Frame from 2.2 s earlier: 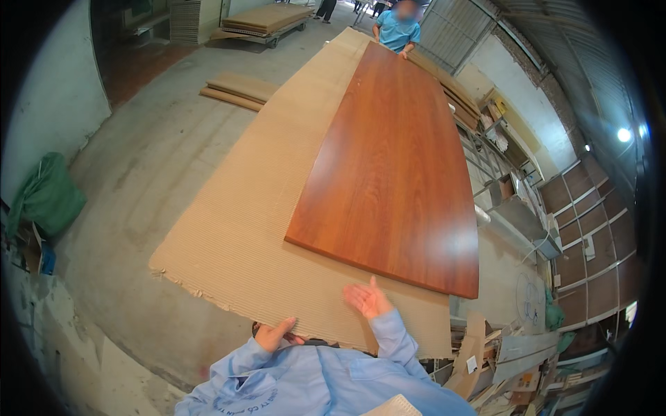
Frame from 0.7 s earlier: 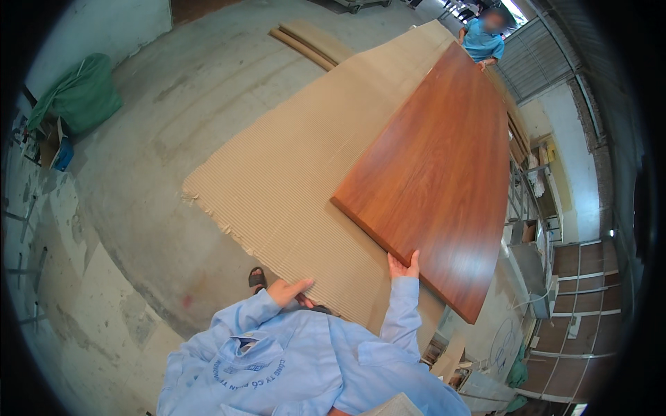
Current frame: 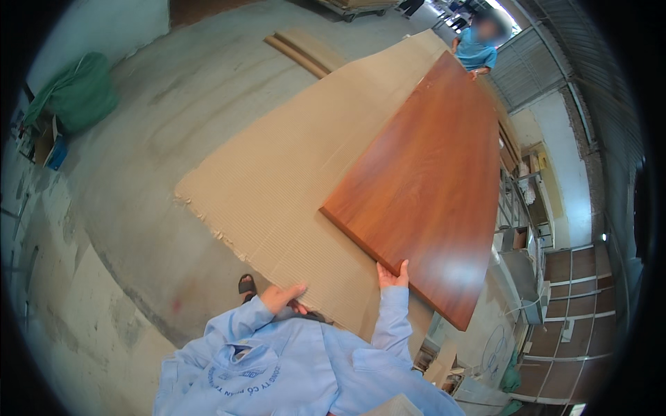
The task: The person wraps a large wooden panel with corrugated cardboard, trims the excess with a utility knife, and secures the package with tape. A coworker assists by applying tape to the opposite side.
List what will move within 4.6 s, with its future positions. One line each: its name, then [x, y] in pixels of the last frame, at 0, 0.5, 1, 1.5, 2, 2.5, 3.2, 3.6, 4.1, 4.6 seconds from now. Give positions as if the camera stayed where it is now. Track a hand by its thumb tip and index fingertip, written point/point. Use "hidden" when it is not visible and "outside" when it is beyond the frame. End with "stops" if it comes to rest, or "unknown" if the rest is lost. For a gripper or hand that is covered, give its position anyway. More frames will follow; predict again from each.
large reddish wooden panel: [432, 175] [438, 165] [444, 166] [442, 159] stops
corrugated cardboard sheet: [307, 154] [333, 128] [342, 127] [342, 131] [331, 137] [330, 138] [350, 116] [352, 104] [371, 93] [404, 132]
left hand: [302, 287]/[307, 296] [301, 285]/[305, 292] [301, 284]/[305, 292] [302, 282]/[307, 289] [290, 302]/[297, 312] [256, 141]/[240, 139] [288, 133]/[287, 140] [292, 135]/[290, 140] [363, 156]/[330, 168] [403, 121]/[403, 118]
right hand: [408, 259]/[396, 259] [403, 257]/[389, 255] [399, 257]/[381, 256] [334, 271]/[332, 257] [337, 310]/[331, 290] [329, 312]/[322, 295] [340, 202]/[364, 193] [240, 176]/[296, 171] [304, 207]/[310, 220] [344, 280]/[353, 291]

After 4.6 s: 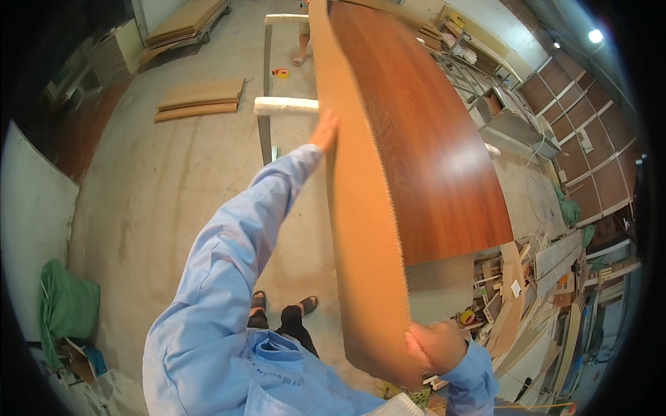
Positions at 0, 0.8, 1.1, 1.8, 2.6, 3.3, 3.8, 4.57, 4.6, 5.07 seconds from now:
corrugated cardboard sheet: [352, 146] [362, 136] [357, 124] [361, 138] [382, 151] [355, 157] [372, 176] [288, 169] [287, 161] [299, 120]
left hand: [335, 117]/[331, 110] [339, 139]/[324, 124] [343, 134]/[320, 130] [353, 279]/[344, 265] [325, 271]/[337, 273] [338, 281]/[352, 280] [354, 192]/[330, 153] [223, 259]/[227, 263] [223, 261]/[228, 267] [360, 218]/[354, 192]
right hand: [406, 340]/[419, 340] [358, 240]/[374, 213] [364, 238]/[379, 212] [397, 265]/[414, 250] [421, 327]/[418, 319] [373, 368]/[384, 327] [435, 304]/[432, 300] [437, 230]/[432, 226] [432, 221]/[427, 218] [388, 212]/[387, 206]

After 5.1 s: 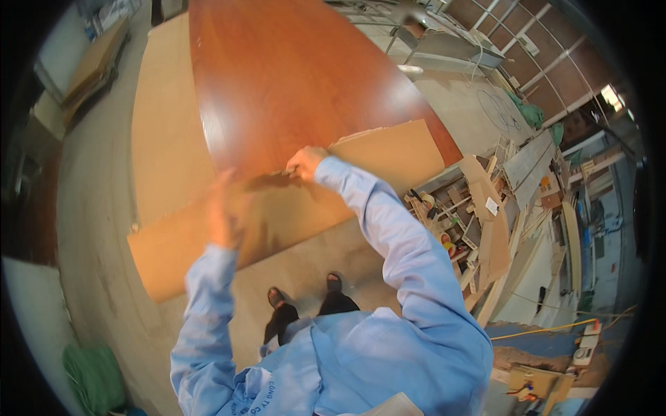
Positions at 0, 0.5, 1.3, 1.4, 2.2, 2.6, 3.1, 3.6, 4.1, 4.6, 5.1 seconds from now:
corrugated cardboard sheet: [169, 130] [170, 100] [181, 93] [181, 93] [196, 65] [193, 69] [188, 78] [189, 77] [188, 93] [207, 76] [207, 76]
corrugated cardboard sheet: [119, 134] [119, 134] [119, 134] [119, 134] [119, 134] [278, 5] [295, 9] [337, 30] [341, 32] [375, 73] [399, 80]
left hand: [242, 201]/[225, 179] [261, 182]/[254, 183] [396, 197]/[376, 167] [396, 194]/[375, 166] [383, 189]/[361, 176] [389, 188]/[368, 177] [387, 180]/[366, 165] [383, 176]/[363, 156] [401, 196]/[403, 175] [409, 189]/[404, 175] [372, 190]/[367, 188]
right hand: [292, 178]/[290, 172] [375, 138]/[378, 133] [359, 117]/[361, 114] [357, 107]/[359, 103] [326, 16]/[326, 9] [287, 36]/[287, 28] [321, 62]/[326, 63] [402, 101]/[428, 98] [457, 105]/[457, 104] [447, 187]/[441, 180] [436, 183]/[430, 178]

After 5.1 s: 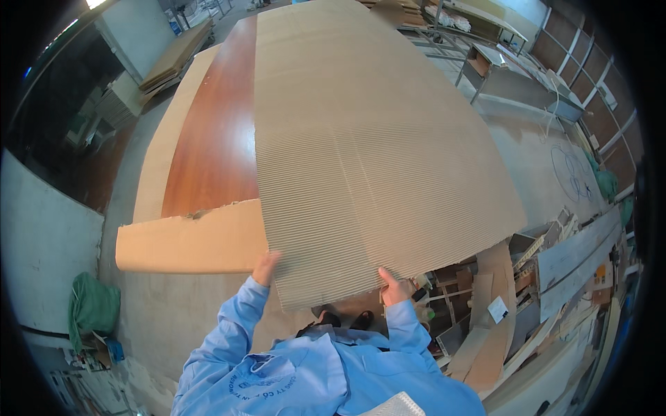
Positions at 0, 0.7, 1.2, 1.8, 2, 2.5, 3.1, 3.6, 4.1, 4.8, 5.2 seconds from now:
corrugated cardboard sheet: [166, 130] [161, 147] [171, 137] [167, 138] [164, 142] [169, 136] [171, 136] [168, 144] [171, 131] [174, 126] [177, 120]
corrugated cardboard sheet: [359, 130] [423, 186] [462, 200] [441, 176] [439, 174] [442, 180] [442, 184] [441, 191] [464, 187] [485, 200] [487, 203]
left hand: [277, 256]/[284, 252] [297, 261]/[275, 247] [282, 236]/[287, 236] [285, 236]/[289, 241] [286, 236]/[291, 241] [285, 236]/[290, 240] [281, 234]/[287, 235] [297, 250]/[297, 247] [293, 240]/[296, 236] [290, 240]/[292, 235] [288, 239]/[291, 235]
right hand: [383, 270]/[385, 260] [478, 310]/[482, 299] [489, 322]/[493, 313] [482, 318]/[485, 307] [484, 318]/[486, 307] [482, 321]/[486, 308] [481, 320]/[483, 308] [485, 321]/[486, 311] [488, 324]/[490, 312] [481, 321]/[484, 311] [479, 322]/[483, 311]

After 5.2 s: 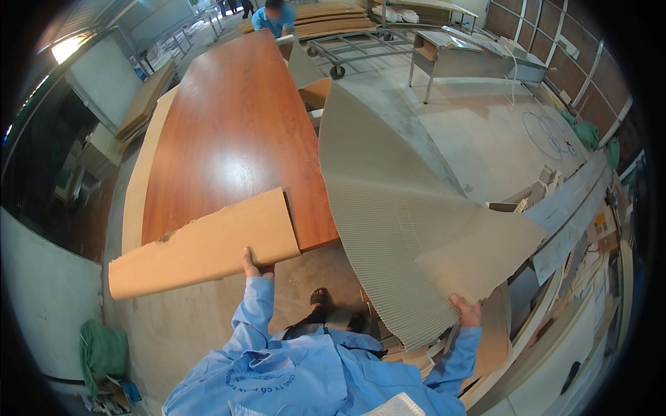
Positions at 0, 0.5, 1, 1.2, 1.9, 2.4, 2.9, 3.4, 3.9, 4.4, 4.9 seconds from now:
corrugated cardboard sheet: [143, 161] [143, 162] [152, 163] [148, 161] [143, 161] [157, 155] [143, 166] [141, 168] [141, 154] [141, 151] [137, 157]
corrugated cardboard sheet: [375, 161] [376, 163] [379, 178] [378, 167] [382, 163] [387, 188] [389, 160] [384, 166] [383, 155] [366, 114] [403, 91]
right hand: [454, 298]/[458, 286] [455, 296]/[459, 284] [449, 299]/[453, 290] [452, 297]/[455, 286] [446, 300]/[451, 290] [442, 299]/[448, 295] [473, 279]/[473, 278] [461, 279]/[458, 280] [470, 260]/[470, 266] [486, 212]/[484, 212] [556, 167]/[548, 161]

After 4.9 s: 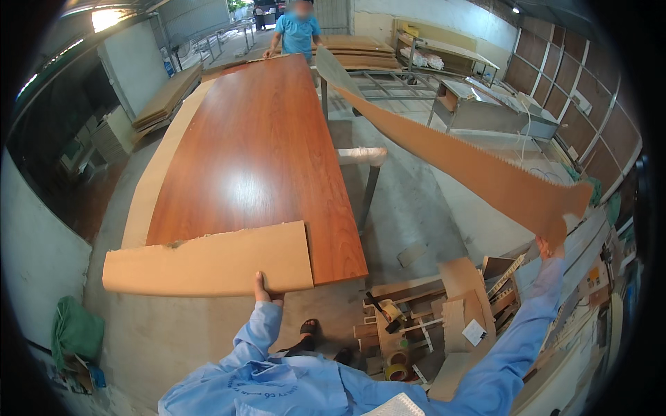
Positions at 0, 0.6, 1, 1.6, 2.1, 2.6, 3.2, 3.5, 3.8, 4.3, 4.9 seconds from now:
corrugated cardboard sheet: [161, 156] [159, 160] [168, 160] [196, 162] [207, 163] [189, 161] [183, 151] [191, 159] [200, 164] [181, 149] [175, 159]
corrugated cardboard sheet: [427, 144] [418, 150] [423, 171] [407, 213] [400, 214] [400, 203] [408, 192] [403, 197] [393, 211] [403, 197] [438, 181]
left hand: [256, 272]/[265, 269] [258, 271]/[264, 270] [250, 273]/[258, 275] [227, 264]/[235, 267] [215, 266]/[223, 271] [222, 277]/[229, 280] [229, 278]/[238, 281] [223, 272]/[232, 275] [224, 267]/[233, 271] [239, 267]/[251, 271] [240, 270]/[249, 273]
right hand: [556, 228]/[550, 223] [528, 239]/[533, 234] [505, 256]/[508, 253] [453, 301]/[457, 298] [445, 292]/[446, 294] [425, 303]/[425, 303] [440, 301]/[438, 307] [442, 310]/[445, 310] [399, 323]/[400, 316] [450, 315]/[455, 316] [537, 267]/[540, 265]

